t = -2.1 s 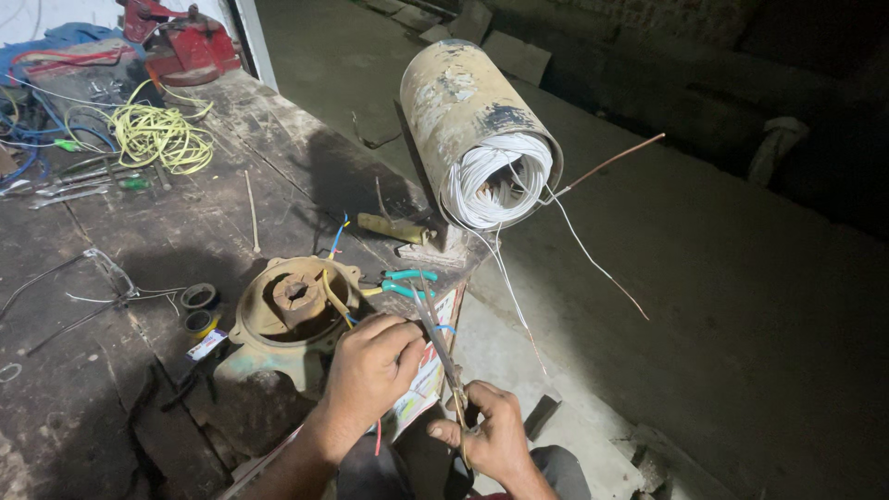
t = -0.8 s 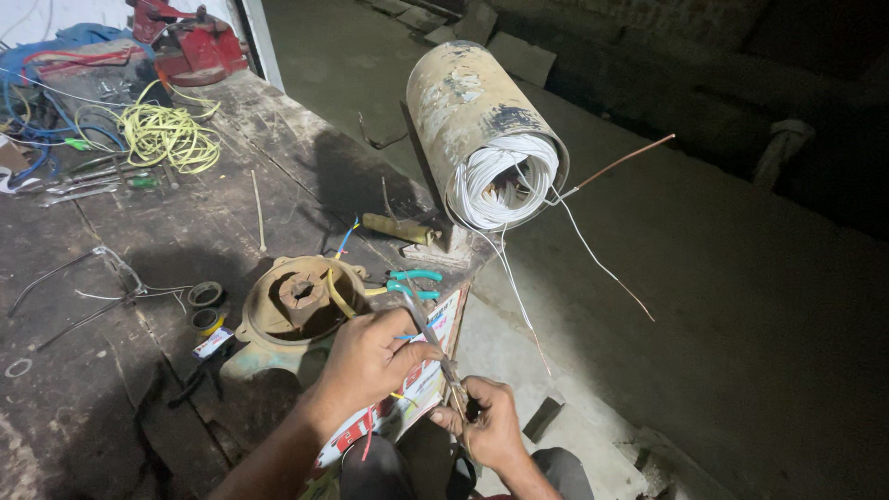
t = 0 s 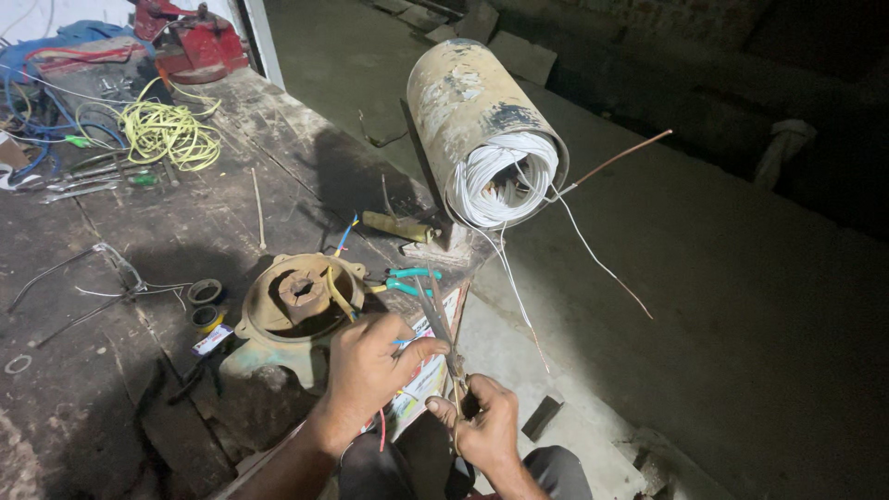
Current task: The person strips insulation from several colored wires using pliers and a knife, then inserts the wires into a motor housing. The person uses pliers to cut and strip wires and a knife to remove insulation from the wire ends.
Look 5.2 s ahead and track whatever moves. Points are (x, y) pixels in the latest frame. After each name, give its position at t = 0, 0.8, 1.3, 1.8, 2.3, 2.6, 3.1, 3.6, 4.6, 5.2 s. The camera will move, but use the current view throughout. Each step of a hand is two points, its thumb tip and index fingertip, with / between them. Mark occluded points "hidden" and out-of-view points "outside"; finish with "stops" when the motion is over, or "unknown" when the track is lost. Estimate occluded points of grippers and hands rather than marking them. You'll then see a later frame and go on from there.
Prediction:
large metal scissors: (454, 367) (490, 375) (482, 373) (507, 359) (498, 377) (510, 368) (459, 402) (452, 381) (447, 386) (441, 381)
left hand: (444, 345)/(406, 346) (458, 376)/(421, 330) (453, 373)/(414, 332) (444, 354)/(401, 348) (371, 357)/(347, 315) (317, 412)/(346, 387) (379, 360)/(377, 352) (402, 355)/(420, 343) (404, 355)/(410, 336) (423, 356)/(405, 349)
right hand: (428, 402)/(473, 411) (458, 419)/(503, 401) (457, 417)/(501, 405) (480, 388)/(504, 407) (482, 408)/(494, 421) (493, 400)/(500, 413) (442, 468)/(465, 421) (428, 439)/(474, 411) (423, 423)/(467, 412) (418, 416)/(456, 420)

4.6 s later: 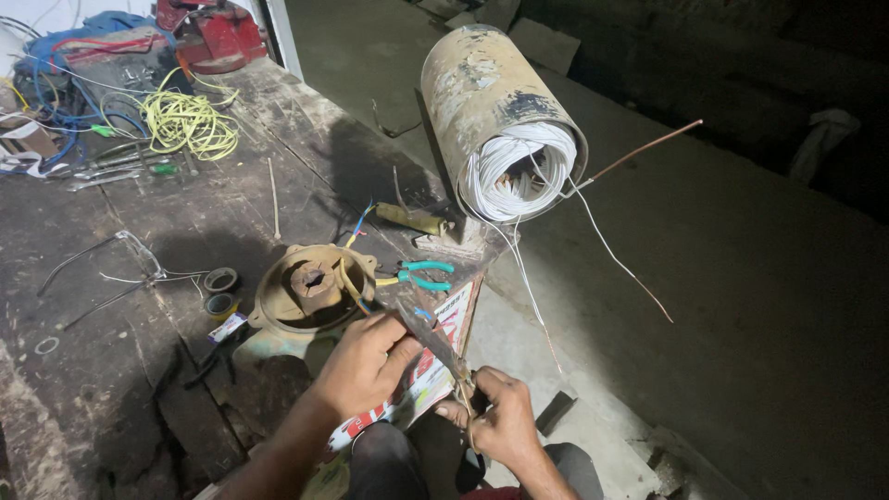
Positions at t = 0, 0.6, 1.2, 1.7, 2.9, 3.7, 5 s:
large metal scissors: (461, 375) (455, 369) (500, 342) (490, 373) (479, 413) (468, 319) (401, 253)
left hand: (419, 341)/(426, 323) (438, 344)/(420, 336) (449, 357)/(414, 334) (470, 376)/(452, 306) (472, 378)/(469, 363) (396, 260)/(403, 238) (292, 288)/(284, 283)
right hand: (437, 410)/(480, 401) (431, 403)/(469, 408) (472, 369)/(490, 379) (546, 413)/(479, 430) (551, 440)/(475, 468) (460, 357)/(478, 360) (360, 301)/(368, 313)

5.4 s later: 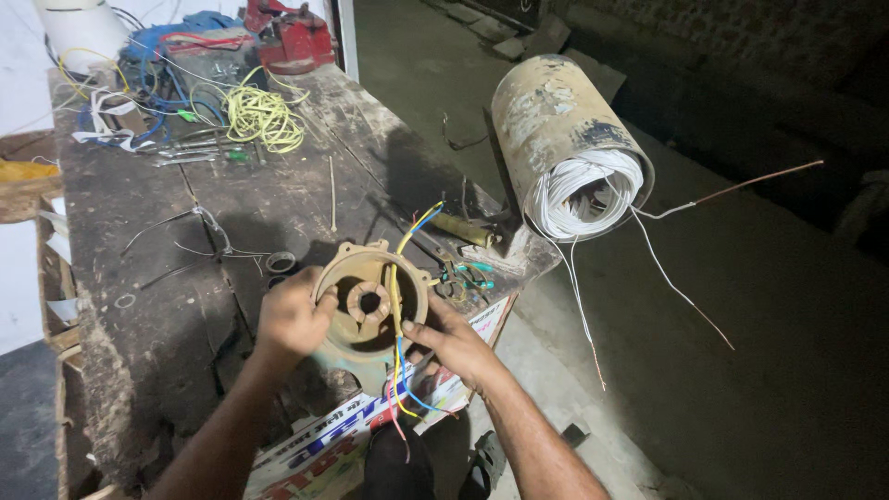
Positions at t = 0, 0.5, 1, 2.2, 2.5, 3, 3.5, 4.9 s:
round rusty motor housing: (368, 306) (379, 323) (374, 327) (330, 238) (316, 213) (357, 208) (386, 247) (350, 220)
yellow cable with red, yellow and blue wires: (396, 306) (408, 318) (395, 309) (367, 262) (355, 243) (367, 254) (412, 284) (379, 246)
left hand: (335, 293)/(332, 279) (351, 322)/(354, 272) (335, 333)/(343, 280) (316, 217)/(316, 184) (313, 194)/(299, 162) (361, 211)/(373, 170) (396, 269)/(421, 242) (353, 211)/(354, 173)
right hand: (407, 325)/(407, 298) (424, 332)/(413, 299) (418, 358)/(423, 336) (389, 317)/(396, 273) (398, 289)/(392, 274) (414, 281)/(407, 275) (405, 301)/(399, 298) (445, 280)/(439, 271)

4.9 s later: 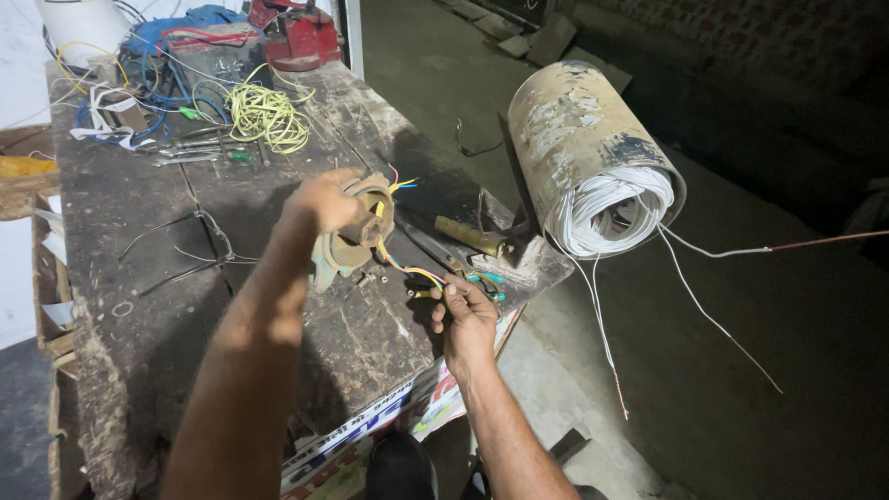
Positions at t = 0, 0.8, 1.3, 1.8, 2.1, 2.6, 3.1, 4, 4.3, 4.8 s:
round rusty motor housing: (356, 226) (369, 223) (413, 253) (388, 221) (389, 214) (362, 219) (369, 221) (338, 240) (337, 263) (322, 288)
yellow cable with red, yellow and blue wires: (385, 254) (385, 267) (402, 297) (389, 270) (391, 264) (384, 256) (384, 261) (375, 271) (377, 279) (373, 281)
left hand: (358, 215)/(359, 174) (378, 233)/(375, 185) (397, 274)/(439, 243) (401, 236)/(406, 198) (396, 236)/(404, 192) (368, 212)/(372, 174) (375, 216)/(378, 179) (360, 255)/(311, 217) (352, 290)/(309, 244) (343, 315)/(283, 288)
right hand: (451, 288)/(446, 279) (444, 293)/(437, 286) (437, 297)/(432, 292) (435, 297)/(428, 293) (439, 297)/(432, 292) (442, 295)/(435, 288) (434, 303)/(429, 297) (421, 311)/(423, 293) (435, 311)/(436, 299) (468, 301)/(438, 299)

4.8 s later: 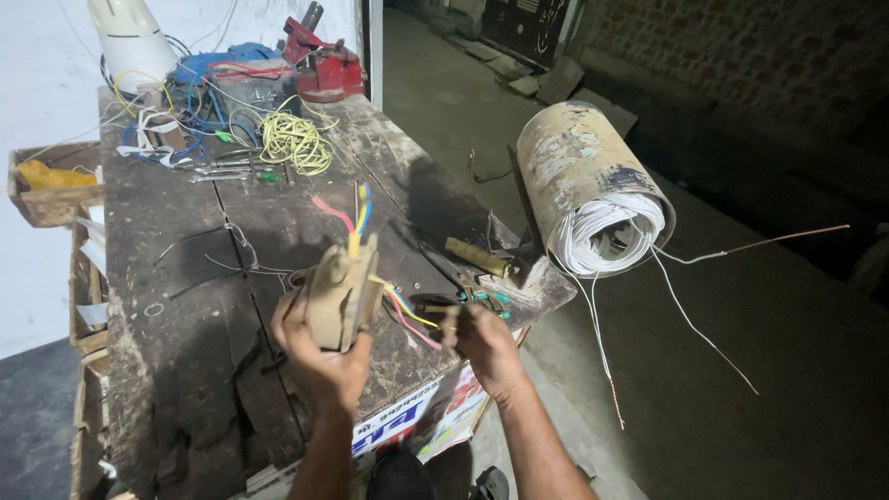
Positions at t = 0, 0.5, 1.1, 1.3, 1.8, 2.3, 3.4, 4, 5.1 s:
round rusty motor housing: (340, 294) (323, 289) (329, 291) (332, 295) (336, 300) (373, 291) (475, 190) (476, 213) (481, 217)
yellow cable with red, yellow and blue wires: (388, 290) (364, 280) (368, 279) (364, 308) (373, 305) (412, 323) (474, 251) (507, 260) (521, 260)
left hand: (358, 322)/(306, 293) (345, 322)/(297, 271) (335, 304)/(309, 243) (330, 306)/(313, 244) (308, 304)/(333, 255) (364, 314)/(354, 245) (478, 195)/(467, 139) (477, 237)/(479, 166) (493, 227)/(472, 161)
right hand: (476, 313)/(446, 311) (372, 313)/(369, 277) (373, 307)/(385, 289) (351, 329)/(367, 316) (366, 319)/(382, 289) (371, 347)/(406, 281) (456, 244)/(464, 227) (537, 317)/(533, 304) (591, 293)/(610, 275)

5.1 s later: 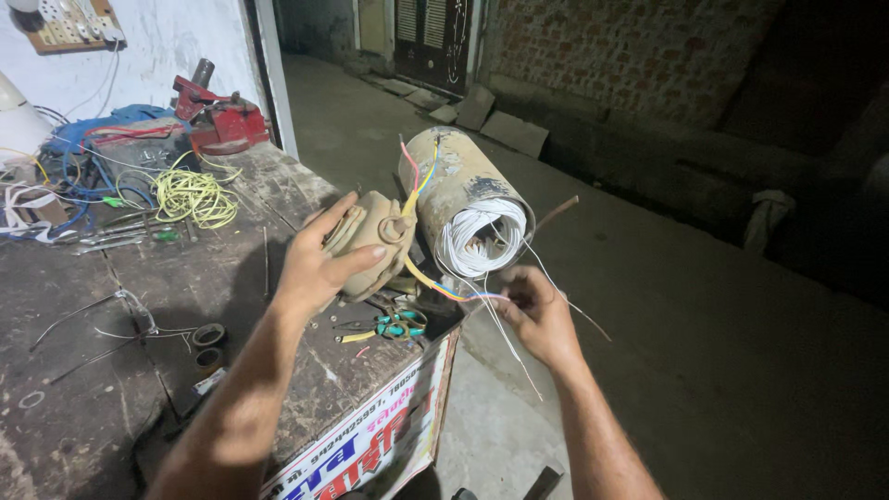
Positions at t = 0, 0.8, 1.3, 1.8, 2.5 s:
left hand: (381, 253)/(356, 194) (400, 244)/(360, 211) (395, 251)/(359, 209) (482, 359)/(489, 329) (468, 313)/(472, 304)
right hand: (494, 299)/(507, 280) (502, 285)/(521, 235) (515, 337)/(514, 339) (506, 363)/(521, 382) (576, 374)/(576, 352)

